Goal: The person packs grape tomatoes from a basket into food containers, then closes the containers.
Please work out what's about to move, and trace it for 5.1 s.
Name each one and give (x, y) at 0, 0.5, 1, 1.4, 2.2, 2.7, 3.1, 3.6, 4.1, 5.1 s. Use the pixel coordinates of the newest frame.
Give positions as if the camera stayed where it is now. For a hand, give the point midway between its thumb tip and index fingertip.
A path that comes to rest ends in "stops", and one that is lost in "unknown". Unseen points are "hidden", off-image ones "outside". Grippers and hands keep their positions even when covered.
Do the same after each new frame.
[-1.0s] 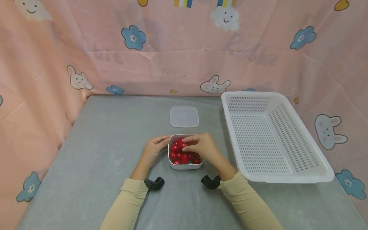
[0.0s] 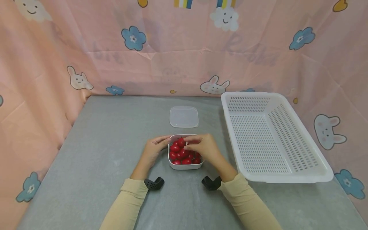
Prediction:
translucent plastic container lid: (184, 117) (184, 117) (184, 117) (184, 117) (184, 117) (184, 119) (182, 117) (179, 113) (181, 116) (186, 127)
left hand: (177, 138) (177, 138) (176, 136) (172, 117) (175, 112) (175, 114) (173, 115) (170, 108) (171, 114) (173, 127)
right hand: (189, 143) (200, 124) (206, 116) (207, 116) (205, 115) (205, 115) (203, 114) (200, 111) (203, 112) (208, 128)

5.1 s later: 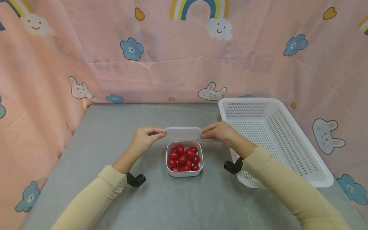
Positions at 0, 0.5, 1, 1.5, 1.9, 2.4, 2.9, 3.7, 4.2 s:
translucent plastic container lid: (183, 133) (185, 143) (185, 150) (184, 154) (184, 155) stops
left hand: (171, 133) (173, 143) (173, 149) (172, 148) (173, 149) (173, 153) (173, 144) (173, 152) (174, 163)
right hand: (206, 133) (208, 141) (207, 148) (206, 151) (206, 153) (206, 155) (206, 145) (205, 150) (207, 159)

